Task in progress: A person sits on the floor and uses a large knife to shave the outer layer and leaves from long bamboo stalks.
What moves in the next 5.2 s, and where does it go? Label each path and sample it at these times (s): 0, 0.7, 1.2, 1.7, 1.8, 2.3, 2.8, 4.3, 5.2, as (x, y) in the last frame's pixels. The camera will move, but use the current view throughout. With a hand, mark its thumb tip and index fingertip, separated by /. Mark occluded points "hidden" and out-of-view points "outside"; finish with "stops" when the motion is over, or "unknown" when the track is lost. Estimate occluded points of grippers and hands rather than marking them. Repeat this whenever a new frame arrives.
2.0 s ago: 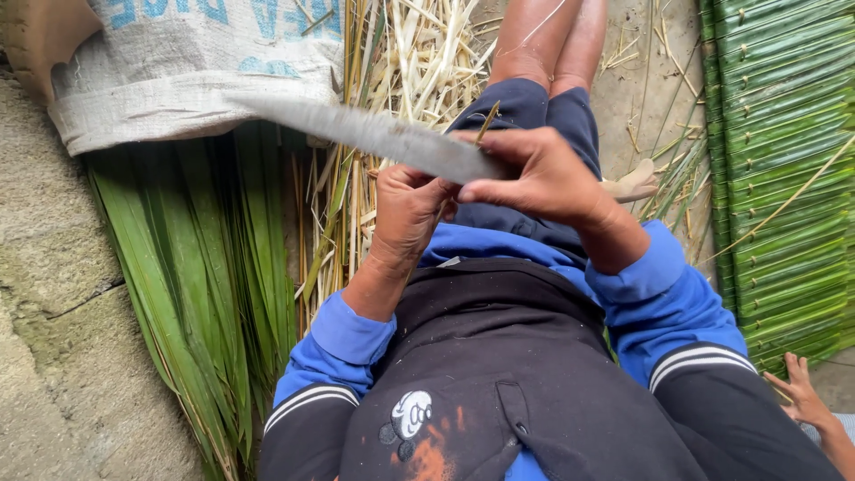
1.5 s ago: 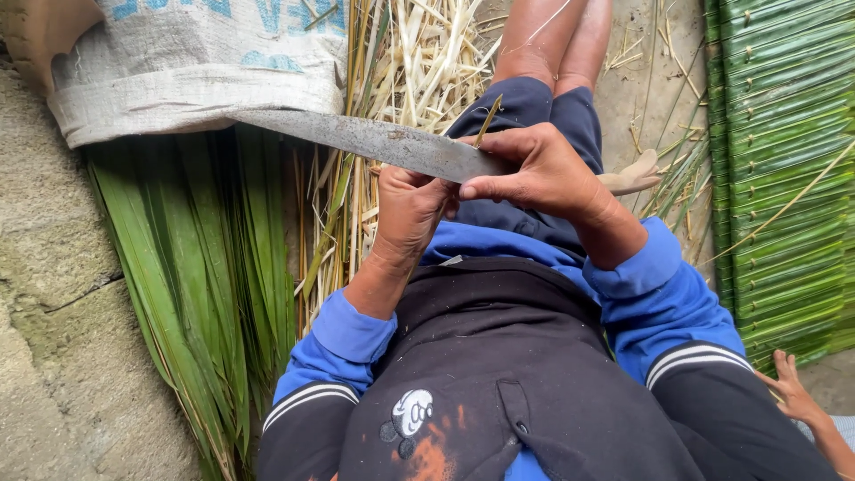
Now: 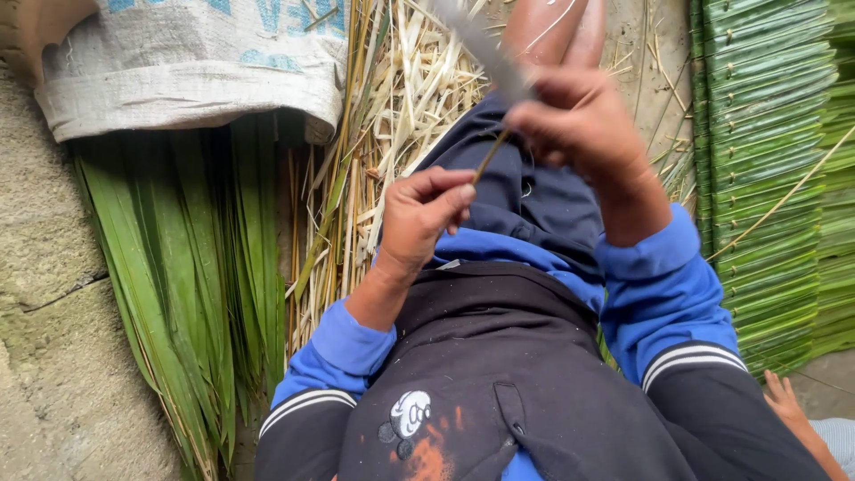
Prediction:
large knife with wooden handle: (508, 80) (449, 150) (517, 75) (483, 122) (476, 125) (489, 106) (465, 114) (445, 155) (445, 153)
long thin green stalk: (473, 184) (460, 182) (479, 183) (419, 164) (419, 161) (447, 157) (461, 167) (465, 193) (457, 192)
left hand: (470, 192)/(469, 176) (465, 175)/(463, 172) (475, 199)/(475, 186) (417, 149)/(422, 129) (419, 151)/(421, 129) (443, 161)/(450, 137) (463, 176)/(474, 151) (461, 199)/(470, 178) (455, 195)/(462, 176)
right hand: (502, 114)/(512, 98) (469, 192)/(466, 151) (520, 117)/(510, 84) (497, 136)/(481, 149) (488, 136)/(487, 166) (466, 153)/(491, 138) (469, 167)/(479, 146) (466, 191)/(494, 164) (463, 194)/(490, 159)

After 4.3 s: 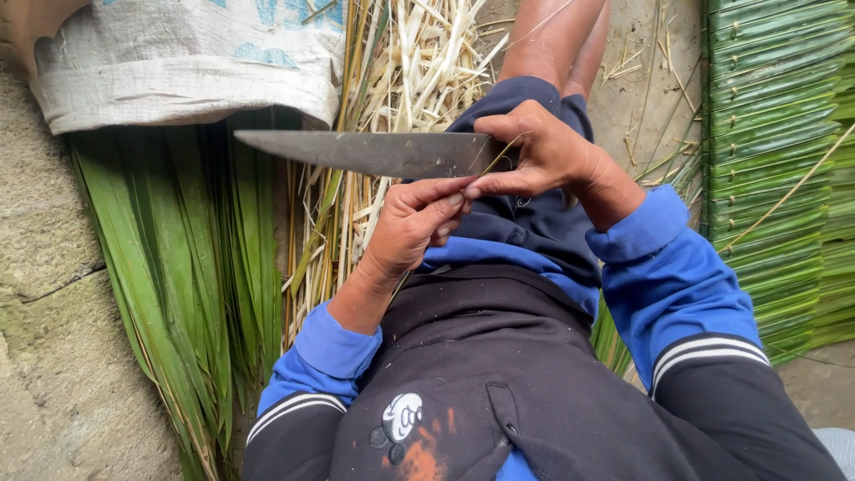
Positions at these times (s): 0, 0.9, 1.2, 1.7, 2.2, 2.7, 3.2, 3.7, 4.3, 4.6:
large knife with wooden handle: (441, 155) (441, 152) (446, 136) (451, 125) (498, 97) (488, 136) (497, 141) (472, 138) stops
long thin green stalk: (462, 192) (455, 191) (455, 182) (451, 176) (452, 183) (397, 143) (414, 149) (430, 158) (426, 155) (410, 150)
left hand: (458, 198)/(468, 176) (453, 194)/(460, 174) (452, 184)/(462, 162) (448, 177)/(457, 156) (454, 187)/(462, 151) (400, 135)/(399, 97) (416, 139)/(415, 107) (437, 154)/(443, 117) (432, 147)/(440, 115) (416, 137)/(427, 113)
right hand: (463, 190)/(492, 163) (460, 193)/(488, 157) (453, 186)/(483, 159) (452, 175)/(483, 152) (518, 78)/(504, 99) (501, 137)/(523, 127) (515, 135)/(530, 131) (462, 106)/(461, 89) (469, 122)/(476, 110) (457, 140)/(464, 129)

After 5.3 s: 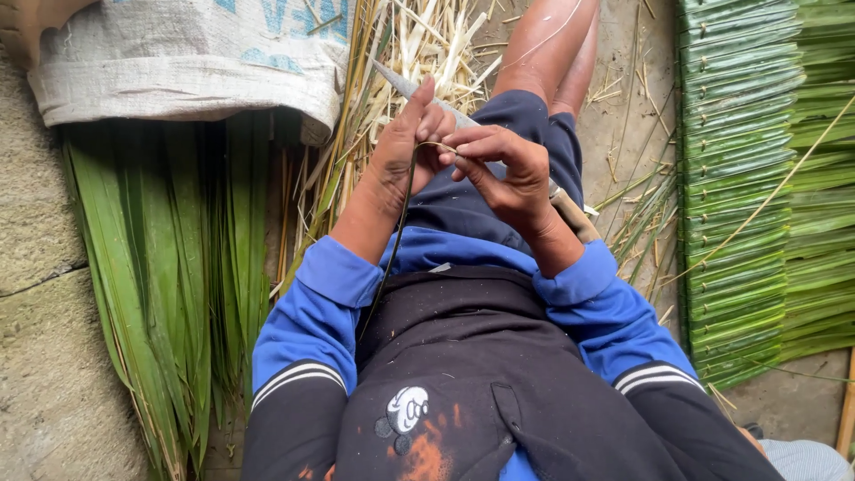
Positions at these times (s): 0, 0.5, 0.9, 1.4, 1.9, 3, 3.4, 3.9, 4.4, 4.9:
long thin green stalk: (412, 163) (413, 175) (431, 173) (426, 185) (439, 167) (444, 159) (436, 174) (458, 142) (445, 167) (454, 158)
left hand: (424, 78)/(413, 134) (398, 70)/(402, 126) (430, 79)/(429, 126) (415, 77)/(416, 123) (464, 74)/(458, 128) (420, 31)/(428, 86) (473, 37)/(471, 88) (430, 32)/(443, 84) (402, 24)/(423, 76) (483, 25)/(483, 85)
right hand: (452, 164)/(461, 159) (467, 183)/(480, 175) (447, 174)/(446, 160) (435, 193)/(434, 186) (455, 171)/(457, 157) (450, 164)/(458, 153) (442, 182)/(447, 174) (458, 146)/(474, 124) (450, 176)/(458, 158) (458, 167)/(471, 150)

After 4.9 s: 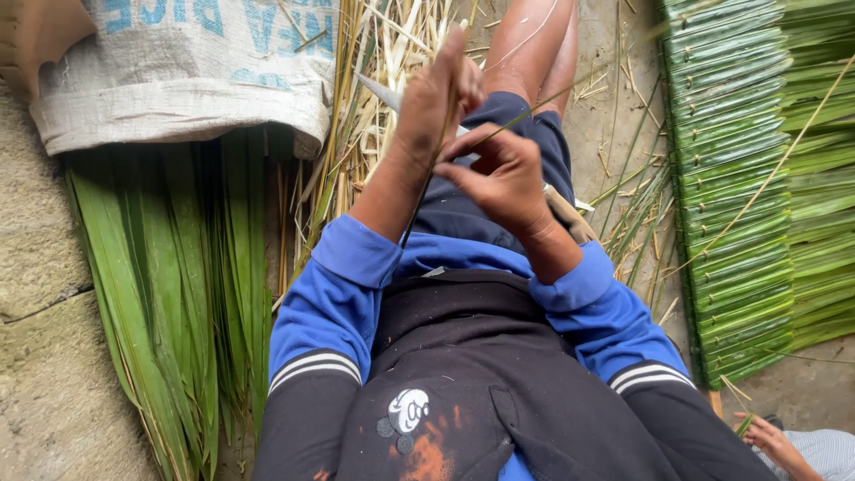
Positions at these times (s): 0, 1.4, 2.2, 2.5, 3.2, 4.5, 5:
long thin green stalk: (436, 166) (435, 177) (436, 169) (435, 172) (458, 131) (463, 125) (445, 158)
left hand: (453, 36)/(458, 93) (448, 35)/(449, 82) (401, 27)/(416, 77) (407, 25)/(418, 78) (453, 30)/(456, 78) (463, 24)/(468, 77) (423, 27)/(435, 68)
right hand: (440, 174)/(451, 157) (440, 186)/(449, 170) (441, 177)/(451, 160) (440, 181)/(450, 164) (461, 137)/(473, 116) (465, 132)/(480, 111) (449, 167)/(459, 146)

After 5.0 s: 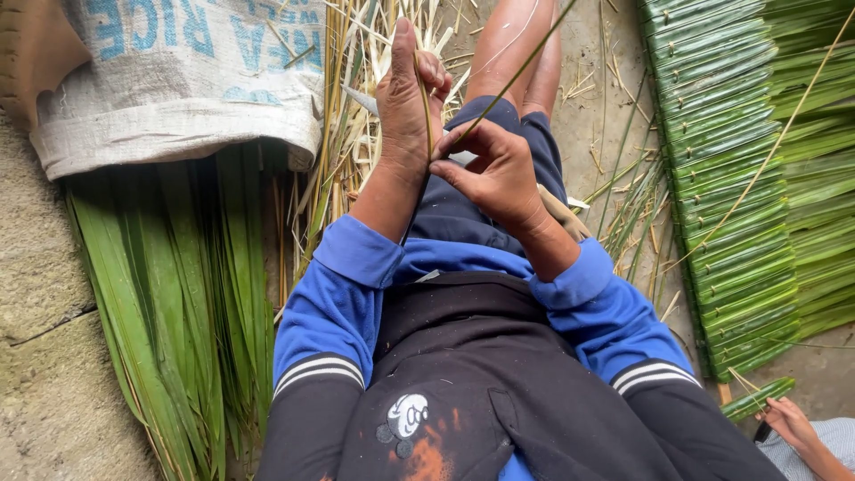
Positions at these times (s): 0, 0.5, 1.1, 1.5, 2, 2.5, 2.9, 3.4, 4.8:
long thin green stalk: (430, 163) (449, 143) (448, 128) (436, 158) (458, 117) (432, 124) (422, 151) (448, 100) (425, 157)
left hand: (400, 37)/(416, 76) (467, 67)/(469, 112) (437, 33)/(448, 76) (407, 35)/(425, 74) (466, 49)/(472, 94) (407, 29)/(428, 65) (385, 32)/(406, 65) (449, 48)/(470, 83) (377, 41)/(401, 72)
right hand: (435, 172)/(443, 151) (456, 149)/(462, 132) (452, 136)/(463, 115) (441, 166)/(453, 148) (465, 122)/(475, 100) (437, 131)/(446, 107) (427, 160)/(435, 139) (454, 103)/(465, 82) (429, 166)/(432, 143)

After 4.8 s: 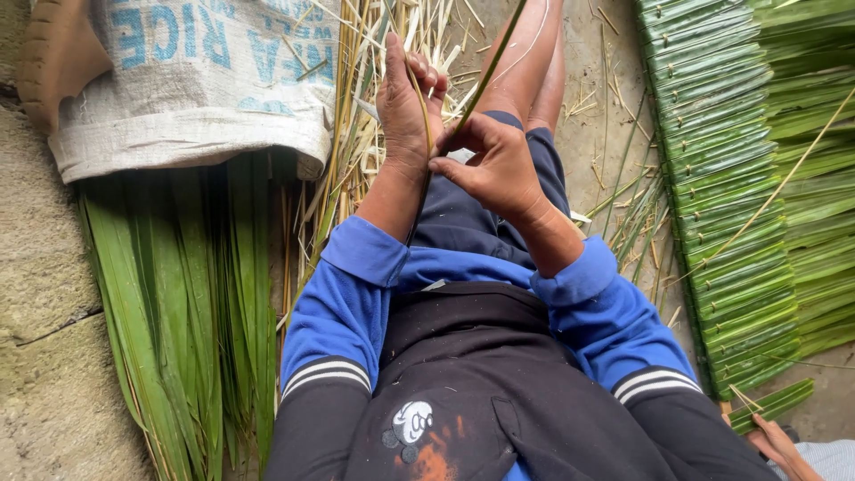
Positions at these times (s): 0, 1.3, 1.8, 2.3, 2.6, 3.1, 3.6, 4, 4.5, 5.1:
long thin green stalk: (432, 160) (430, 141) (428, 144) (436, 100) (434, 115) (428, 149) (449, 113) (439, 115) (430, 142) (471, 101)
left hand: (388, 48)/(410, 77) (397, 35)/(416, 63) (423, 35)/(441, 66) (422, 24)/(443, 54) (415, 32)/(432, 60) (386, 38)/(406, 61) (451, 47)/(473, 86) (423, 29)/(443, 57) (396, 31)/(415, 58) (485, 11)/(509, 44)
right hand: (436, 169)/(439, 147) (431, 147)/(440, 126) (432, 150)/(436, 129) (440, 105)/(451, 77) (436, 121)/(446, 93) (430, 156)/(438, 135) (445, 132)/(450, 107) (443, 120)/(454, 94) (435, 148)/(443, 123) (477, 103)/(491, 76)

